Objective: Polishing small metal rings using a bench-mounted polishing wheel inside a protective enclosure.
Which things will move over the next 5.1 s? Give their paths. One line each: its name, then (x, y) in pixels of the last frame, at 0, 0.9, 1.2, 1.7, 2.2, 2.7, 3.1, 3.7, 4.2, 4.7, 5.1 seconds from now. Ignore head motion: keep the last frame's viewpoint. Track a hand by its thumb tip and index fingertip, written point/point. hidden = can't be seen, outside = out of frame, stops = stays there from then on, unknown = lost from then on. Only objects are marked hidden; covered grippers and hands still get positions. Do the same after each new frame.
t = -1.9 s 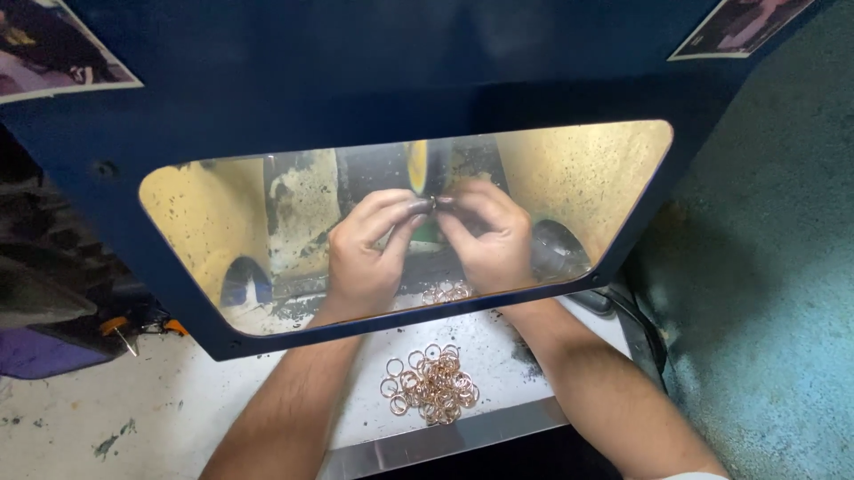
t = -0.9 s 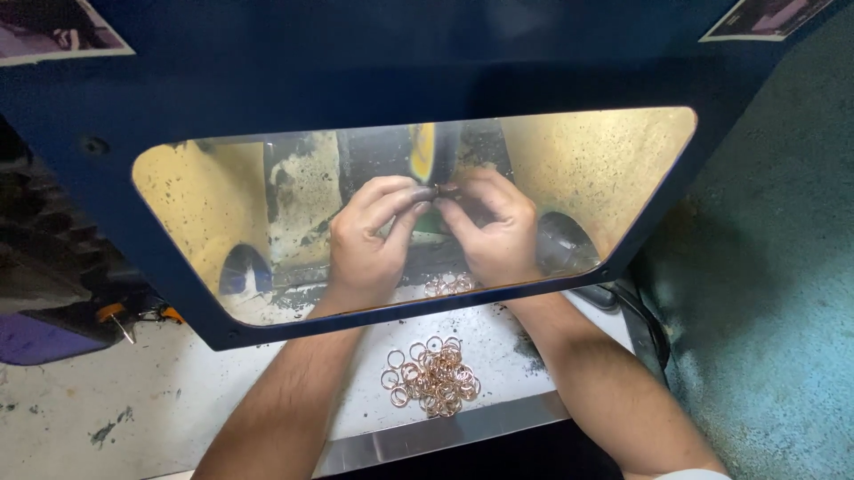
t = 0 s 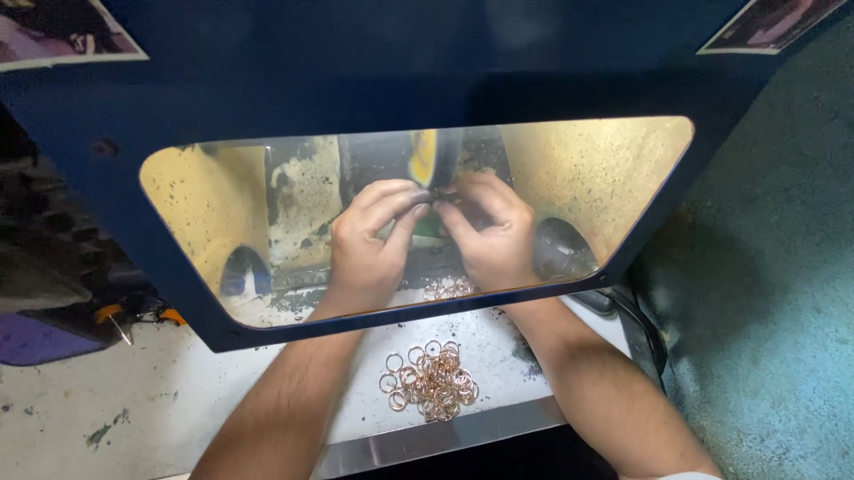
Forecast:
small rose-gold metal ring: (394, 361) (394, 361) (394, 361) (394, 361) (394, 361) (390, 359) (409, 303) (436, 222) (428, 215) (430, 200) (425, 193)
left hand: (422, 202)/(430, 197) (434, 221)/(433, 211) (429, 213)/(432, 204) (420, 198)/(422, 193) (410, 215)/(413, 214) (409, 203)/(408, 208) (410, 199)/(417, 210) (427, 221)/(428, 214) (419, 213)/(423, 206) (422, 202)/(425, 198) (417, 188)/(421, 186)
right hand: (438, 196)/(439, 189) (440, 218)/(445, 214) (447, 214)/(445, 205) (427, 202)/(429, 198) (446, 277)/(437, 272) (393, 357)/(388, 350) (392, 352)/(393, 336) (446, 213)/(441, 200) (437, 222)/(434, 204) (437, 216)/(431, 207) (431, 191)/(420, 199)

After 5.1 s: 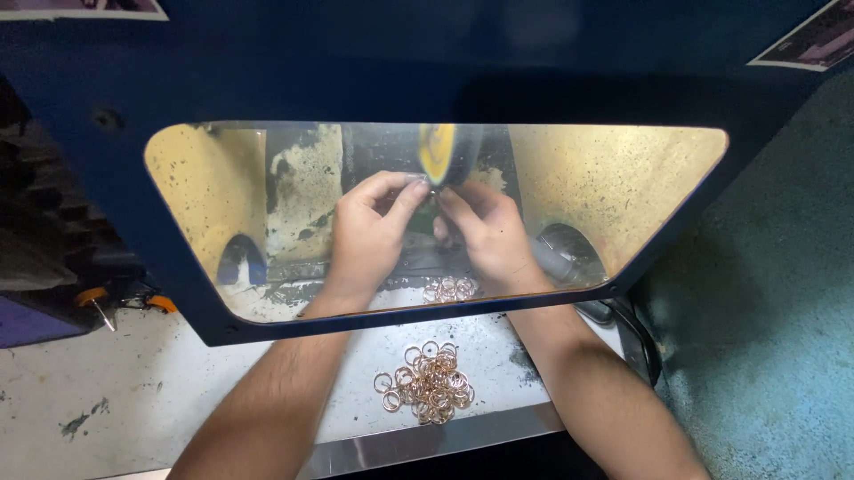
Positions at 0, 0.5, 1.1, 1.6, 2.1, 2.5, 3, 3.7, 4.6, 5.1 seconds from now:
left hand: (424, 183)/(428, 180) (422, 180)/(425, 178) (431, 190)/(432, 184) (441, 211)/(438, 196) (432, 194)/(424, 187) (441, 211)/(428, 191) (432, 199)/(430, 190) (431, 190)/(435, 187) (430, 189)/(437, 187) (425, 186)/(429, 184)
right hand: (437, 186)/(425, 194) (433, 186)/(423, 193) (433, 188)/(426, 196) (431, 207)/(427, 205) (431, 187)/(422, 198) (439, 210)/(436, 208) (433, 203)/(442, 185) (441, 189)/(431, 203) (435, 194)/(435, 195) (428, 188)/(429, 190)

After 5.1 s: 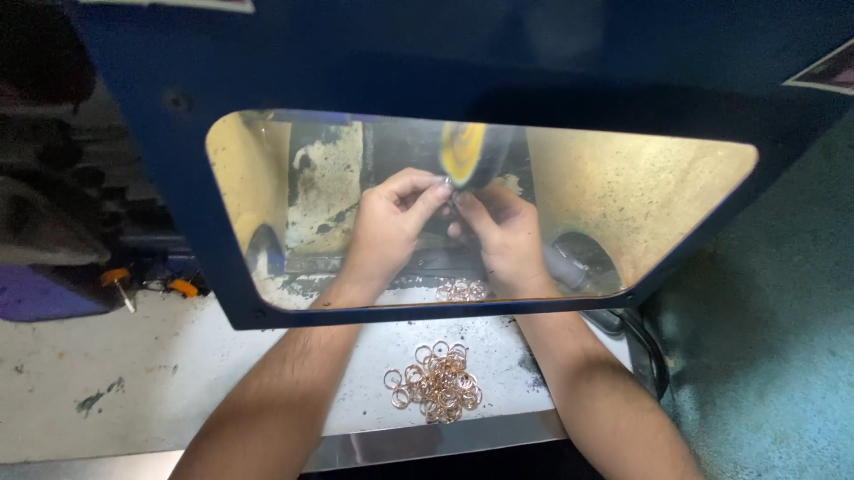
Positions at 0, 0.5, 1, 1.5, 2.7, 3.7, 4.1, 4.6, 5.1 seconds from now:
small rose-gold metal ring: (451, 187) (452, 184) (467, 214) (465, 212) (460, 190) (461, 190) (477, 211) (465, 191) (461, 207)
left hand: (448, 187)/(452, 185) (449, 189)/(451, 187) (464, 221)/(460, 209) (461, 220)/(457, 208) (452, 187)/(453, 181) (455, 192)/(455, 191) (479, 220)/(473, 219) (460, 194)/(461, 199) (468, 217)/(457, 211)
right hand: (450, 190)/(450, 192) (453, 193)/(451, 193) (468, 227)/(461, 221) (476, 214)/(473, 205) (466, 191)/(457, 188) (460, 187)/(452, 193) (474, 208)/(469, 202) (463, 186)/(450, 200) (460, 212)/(458, 197)

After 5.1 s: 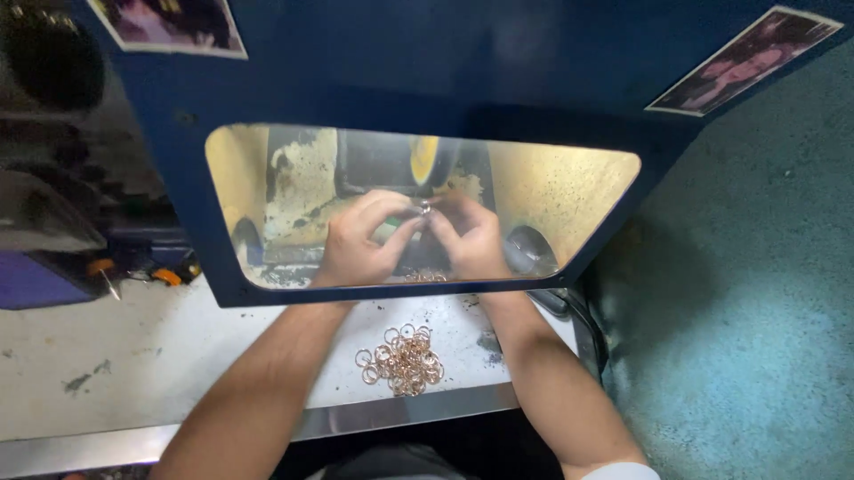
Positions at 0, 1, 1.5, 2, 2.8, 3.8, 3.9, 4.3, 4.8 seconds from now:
small rose-gold metal ring: (424, 208) (426, 195) (436, 217) (438, 220) (421, 210) (430, 209) (431, 206) stops
left hand: (429, 217)/(419, 211) (418, 194)/(421, 189) (436, 216)/(435, 210) (431, 219)/(432, 216) (417, 206)/(420, 202) (425, 217)/(422, 212) (424, 210)/(426, 210) (424, 198)/(425, 205) (426, 205)/(423, 203)
right hand: (425, 213)/(423, 200) (429, 199)/(427, 195) (439, 220)/(441, 212) (439, 223)/(439, 217) (428, 225)/(431, 210) (433, 204)/(432, 198) (438, 208)/(434, 202) (422, 200)/(420, 194) (431, 209)/(427, 202)

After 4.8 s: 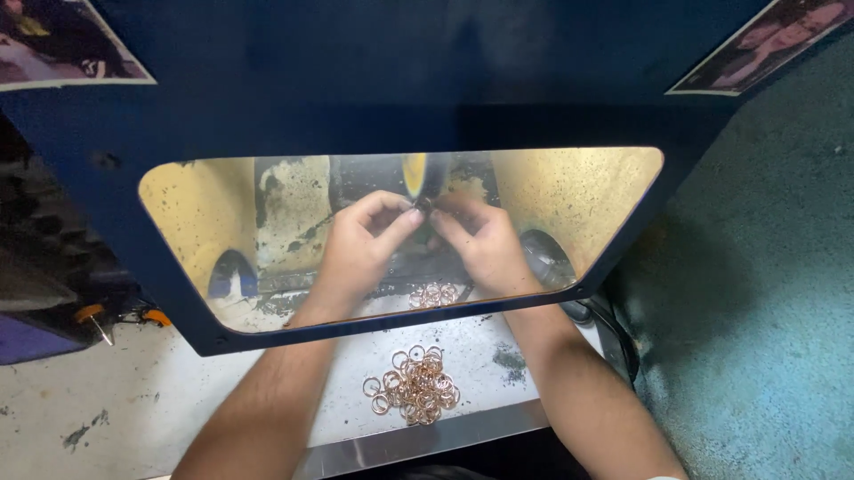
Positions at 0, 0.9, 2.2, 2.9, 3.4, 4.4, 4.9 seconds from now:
small rose-gold metal ring: (424, 208) (420, 202) (411, 222) (421, 200) (423, 213) (427, 204) (425, 214)
left hand: (420, 213)/(418, 210) (419, 206)/(417, 207) (413, 226)/(412, 230) (418, 201)/(426, 199) (420, 219)/(418, 213) (422, 206)/(425, 204) (425, 228)/(417, 214)
right hand: (427, 216)/(422, 208) (426, 203)/(418, 208) (413, 230)/(410, 222) (422, 202)/(417, 207) (428, 211)/(424, 206) (427, 209)/(421, 205) (432, 210)/(430, 210)

